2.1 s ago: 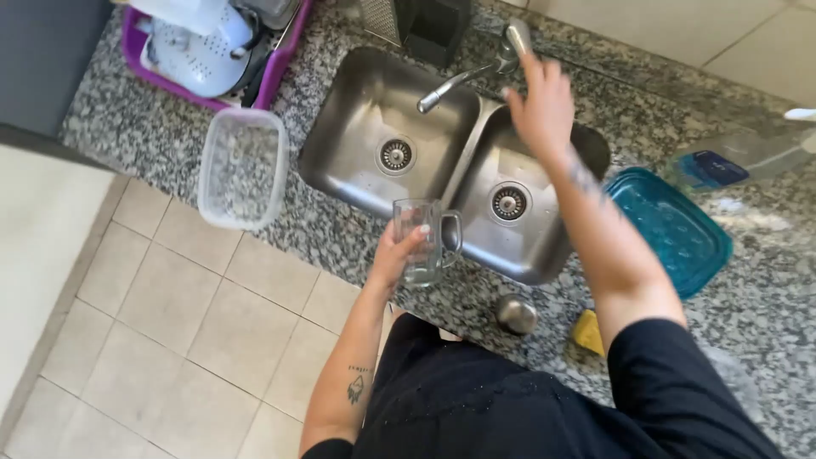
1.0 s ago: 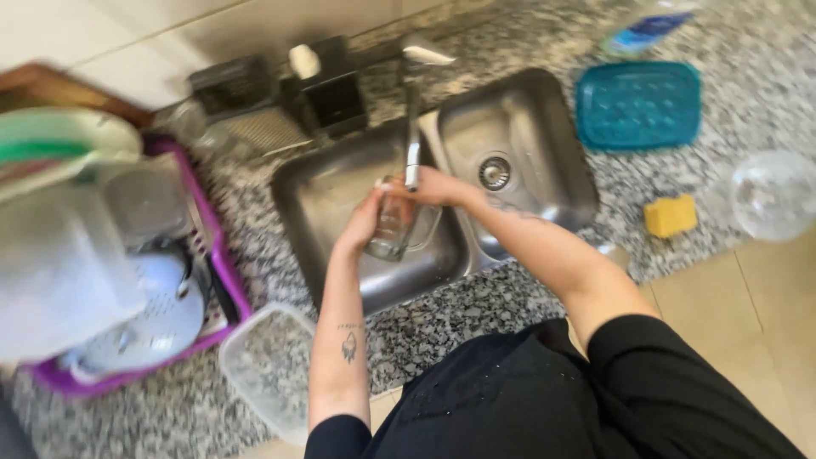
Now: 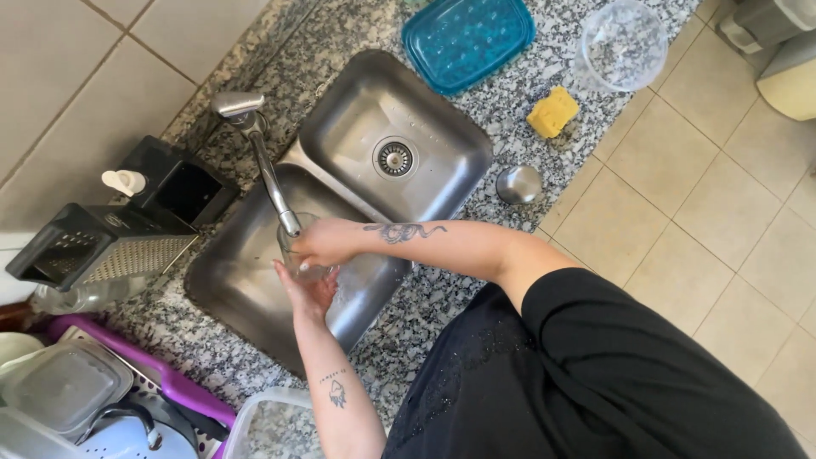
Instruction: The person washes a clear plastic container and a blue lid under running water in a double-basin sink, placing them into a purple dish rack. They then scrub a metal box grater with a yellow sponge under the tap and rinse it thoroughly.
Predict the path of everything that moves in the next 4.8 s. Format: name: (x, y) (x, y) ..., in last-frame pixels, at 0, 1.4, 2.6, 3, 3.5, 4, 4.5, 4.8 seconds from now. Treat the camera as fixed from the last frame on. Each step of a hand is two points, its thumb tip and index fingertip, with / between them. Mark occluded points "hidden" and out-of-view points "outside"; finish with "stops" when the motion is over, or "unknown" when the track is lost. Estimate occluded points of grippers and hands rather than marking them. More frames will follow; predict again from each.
clear glass mug: (303, 251) (304, 254) (312, 295) (352, 285) (366, 272) (311, 333) outside outside
pale blue colander: (134, 442) (134, 442) (134, 442) (134, 442) (134, 442) (134, 442) outside outside
left hand: (271, 262)/(315, 255) (286, 266)/(288, 263) (344, 298)/(271, 284) (352, 317)/(307, 316) outside outside outside outside
right hand: (301, 268)/(307, 259) (303, 223)/(309, 245) (336, 308)/(292, 276) (363, 307)/(331, 261) (379, 292)/(347, 254) (314, 344)/(293, 319) outside outside

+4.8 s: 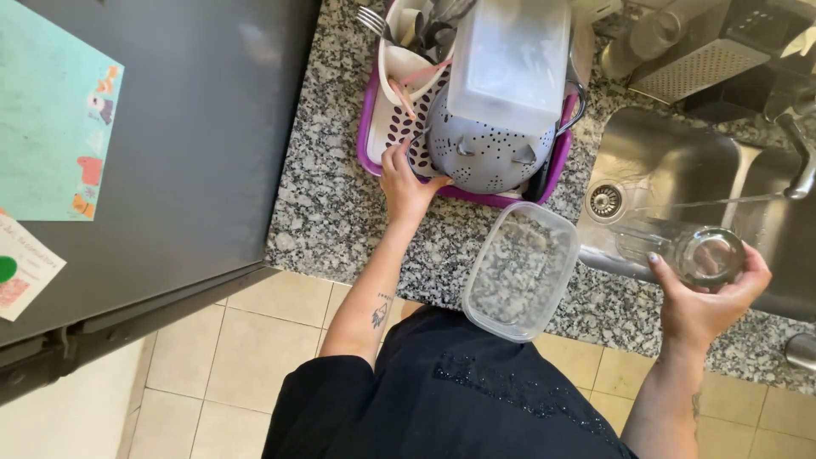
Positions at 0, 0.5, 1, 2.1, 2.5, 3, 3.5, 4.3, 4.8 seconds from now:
clear glass mug: (701, 256) (395, 155) (379, 124) (407, 117) stops
clear rectangular plastic container: (520, 272) (520, 272) (520, 272) (547, 267) (677, 243) (685, 264) (535, 43) (451, 17) (451, 17)
left hand: (453, 175)/(406, 140) (424, 185)/(410, 175) (419, 189)/(402, 162) (521, 275)/(516, 254) (633, 278)/(628, 244) (580, 273)/(567, 255) (530, 187)/(525, 177) (612, 183)/(639, 167) (733, 301)/(747, 301)
right hand: (653, 252)/(745, 246) (404, 192)/(398, 120) (390, 137)/(372, 94) (591, 298)/(599, 283) (726, 311)/(756, 269) (726, 326)/(742, 293) (628, 115)/(609, 108) (680, 329)/(685, 319) outside

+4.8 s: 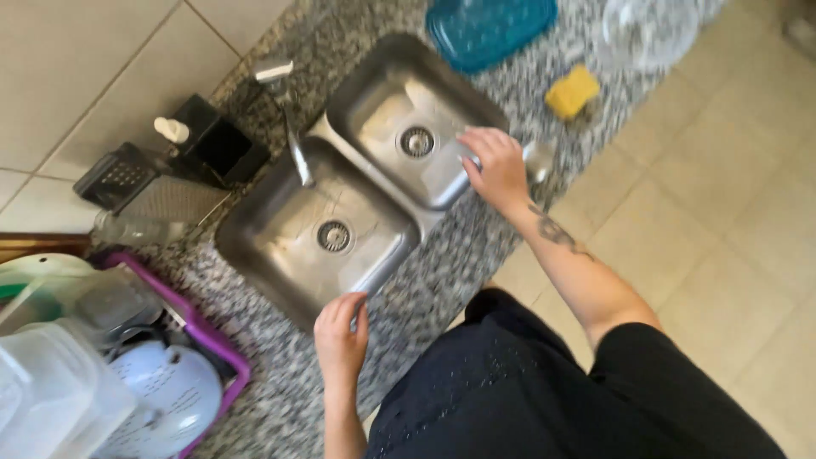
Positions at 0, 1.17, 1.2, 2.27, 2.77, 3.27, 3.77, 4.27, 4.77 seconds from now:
clear rectangular plastic container: (38, 395) (27, 394) (32, 395) (2, 430) (236, 380) (313, 317) (342, 279) (343, 317) (292, 333)
blue plastic lid: (491, 23) (453, 72) (457, 75) (305, 250) (303, 223) (341, 301) (326, 306) (352, 326) (302, 339)
small steel cup: (537, 162) (537, 162) (537, 162) (537, 162) (537, 162) (537, 162) (537, 162) (537, 162) (508, 169)
left hand: (361, 305)/(365, 295) (122, 398)/(42, 420) (117, 400)/(39, 422) outside outside (236, 425)/(241, 367) (286, 383)/(252, 363) (274, 387)/(271, 337) (244, 426)/(245, 367)
right hand: (462, 158)/(459, 138) (494, 87)/(522, 96) (494, 87)/(522, 96) (344, 275)/(339, 244) (354, 257)/(355, 223) (386, 265)/(374, 282) (401, 272)/(389, 267) (407, 270)/(392, 270) (489, 193)/(494, 158)

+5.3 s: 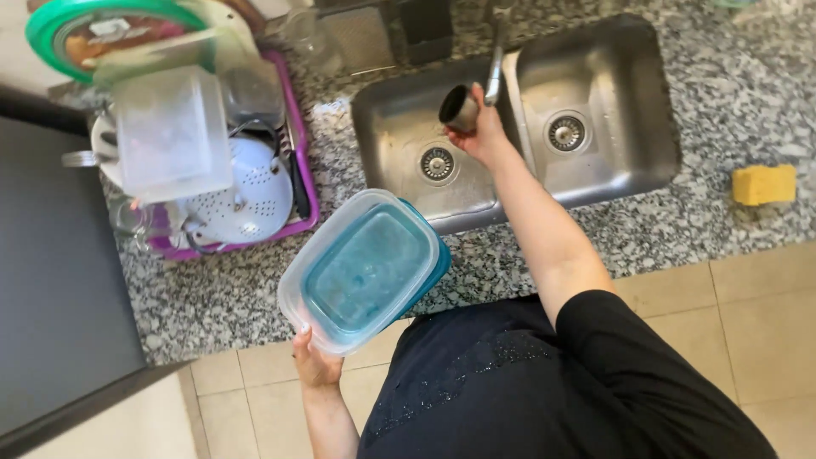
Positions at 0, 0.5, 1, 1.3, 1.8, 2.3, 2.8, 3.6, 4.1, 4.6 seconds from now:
clear rectangular plastic container: (360, 270) (346, 274) (341, 272) (349, 267) (343, 273) (344, 267) (374, 268) (340, 292) (352, 277) (398, 242)
blue plastic lid: (377, 265) (364, 270) (359, 271) (365, 265) (358, 269) (356, 273) (383, 273) (346, 293) (357, 280) (398, 242)
small steel cup: (460, 110) (479, 123) (487, 113) (491, 121) (473, 170) (467, 172) (449, 165) (96, 184) (105, 177) (105, 177)
left hand: (308, 324)/(313, 287) (297, 336)/(302, 299) (289, 330)/(296, 298) (292, 321)/(298, 291) (292, 329)/(285, 300) (294, 326)/(280, 298) (321, 324)/(312, 303) (286, 361)/(287, 329) (292, 338)/(290, 306) (321, 271)/(318, 242)
right hand: (477, 88)/(458, 103) (485, 108)/(460, 121) (475, 143)/(488, 96) (505, 102)/(487, 116) (473, 192)/(457, 164) (465, 198)/(450, 170) (441, 189)/(431, 156) (89, 179)/(79, 174) (206, 194)/(203, 182) (434, 218)/(433, 175)

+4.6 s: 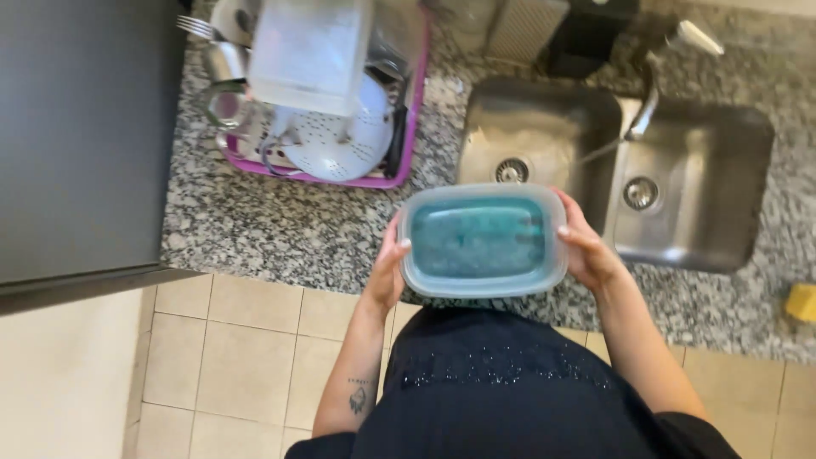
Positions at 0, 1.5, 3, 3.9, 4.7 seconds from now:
clear rectangular plastic container: (482, 240) (301, 38) stops
blue plastic lid: (478, 240) (299, 56) stops
yellow sponge with steel scourer: (802, 302) (802, 302) (635, 259) (545, 151) (540, 184)
left hand: (410, 241)/(404, 210) (499, 165)/(533, 117) (658, 252)/(645, 230) (475, 236)/(470, 232) (438, 253)/(428, 258)
right hand: (553, 231)/(551, 190) (561, 263)/(561, 250) (704, 263)/(718, 230) (558, 164)/(564, 135) (542, 181)/(540, 177)

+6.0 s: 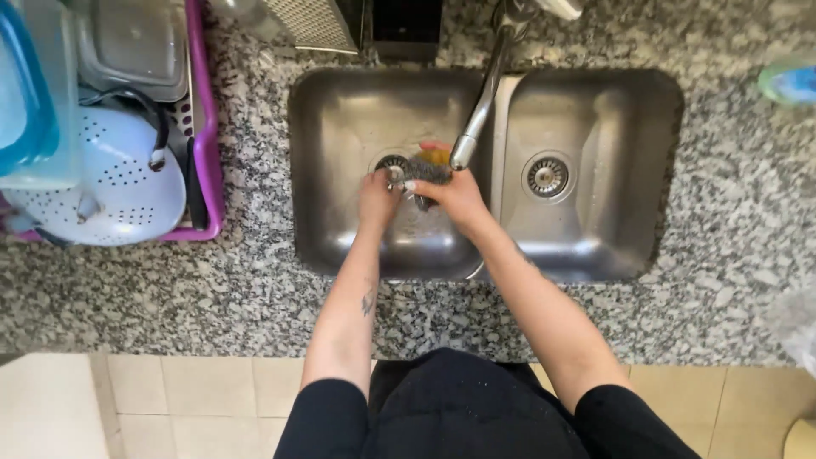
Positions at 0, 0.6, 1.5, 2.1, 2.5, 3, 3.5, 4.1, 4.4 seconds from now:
yellow sponge with steel scourer: (431, 164) (436, 148) (447, 140) (434, 174) (411, 174) (400, 37) outside (457, 167) (468, 164)
metal box grater: (319, 23) (319, 23) (319, 23) (319, 23) (319, 23) outside outside (309, 33) (383, 206)
round metal drain strainer: (393, 171) (432, 156) (378, 172) (408, 168) (392, 171) (392, 171) (392, 171) (392, 171) hidden
left hand: (397, 185)/(390, 173) (443, 166)/(443, 160) (382, 187)/(392, 179) (356, 177)/(366, 163) (342, 189)/(348, 174) outside outside (268, 73)/(298, 30) (335, 254)/(336, 265)
right hand: (411, 182)/(426, 141) (426, 114)/(426, 134) (445, 135)/(448, 129) (423, 171)/(429, 172) (405, 170)/(414, 174) (379, 48)/(403, 31) outside (454, 159)/(467, 143) (470, 143)/(471, 135)

